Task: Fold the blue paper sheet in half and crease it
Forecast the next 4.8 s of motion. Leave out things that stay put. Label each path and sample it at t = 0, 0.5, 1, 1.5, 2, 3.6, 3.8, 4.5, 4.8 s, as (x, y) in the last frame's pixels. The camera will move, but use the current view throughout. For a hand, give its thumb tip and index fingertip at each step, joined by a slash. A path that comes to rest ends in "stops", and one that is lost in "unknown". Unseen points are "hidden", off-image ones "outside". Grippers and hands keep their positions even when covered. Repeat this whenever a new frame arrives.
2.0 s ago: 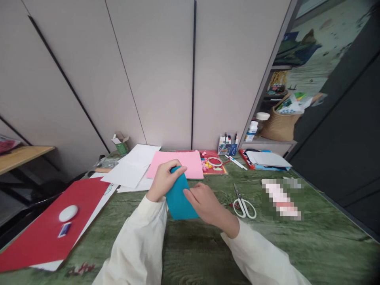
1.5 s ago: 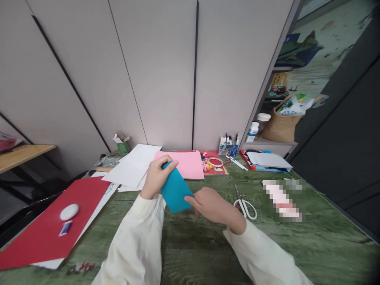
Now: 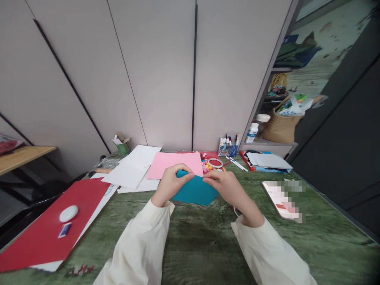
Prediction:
blue paper sheet: (195, 190) (201, 190) (198, 191) (213, 190) (233, 181) hidden (238, 176) (179, 159) (165, 153)
pink and green paper sheets: (175, 165) (175, 165) (175, 165) (175, 165) (177, 165) (134, 168) (136, 170) (136, 165) (136, 165)
left hand: (194, 174)/(193, 176) (193, 174)/(194, 175) (186, 175)/(188, 176) (200, 180)/(199, 181) (187, 179)/(191, 173) (147, 169)/(151, 164) (151, 175)/(155, 174) (182, 163)/(179, 158) (167, 158)/(164, 155)
right hand: (205, 179)/(203, 182) (209, 178)/(207, 181) (216, 180)/(220, 190) (229, 178)/(231, 182) (249, 178)/(252, 184) unknown

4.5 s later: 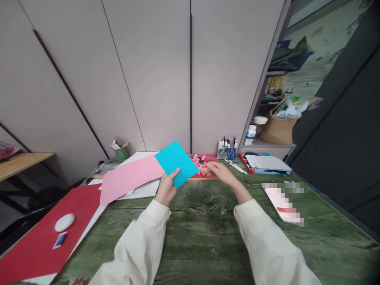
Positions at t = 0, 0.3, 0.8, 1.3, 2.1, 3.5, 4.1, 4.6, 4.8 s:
blue paper sheet: (176, 164) (162, 159) (161, 158) (160, 158) (135, 154) (245, 215) (246, 214) (252, 212) (253, 213)
pink and green paper sheets: (132, 179) (132, 179) (132, 179) (132, 179) (132, 179) (132, 179) (132, 179) (139, 171) (140, 169)
white tape ring: (212, 164) (212, 163) (192, 165) stops
large red paper sheet: (55, 232) (55, 232) (55, 232) (55, 232) (55, 232) (64, 232) (74, 216) (110, 194) (110, 194)
left hand: (179, 168)/(176, 163) (164, 163)/(162, 160) (163, 163)/(161, 159) (162, 162)/(160, 157) (138, 159)/(138, 156) (91, 244)/(96, 225) (116, 210)/(114, 196) (125, 192)/(135, 180) (124, 189)/(132, 183)
right hand: (208, 166)/(206, 170) (210, 167)/(210, 164) (199, 164)/(200, 161) (213, 156)/(214, 153) (194, 186)/(194, 186) (253, 229)/(252, 225) (255, 230)/(253, 224) (261, 227)/(259, 222) (261, 227)/(260, 222)

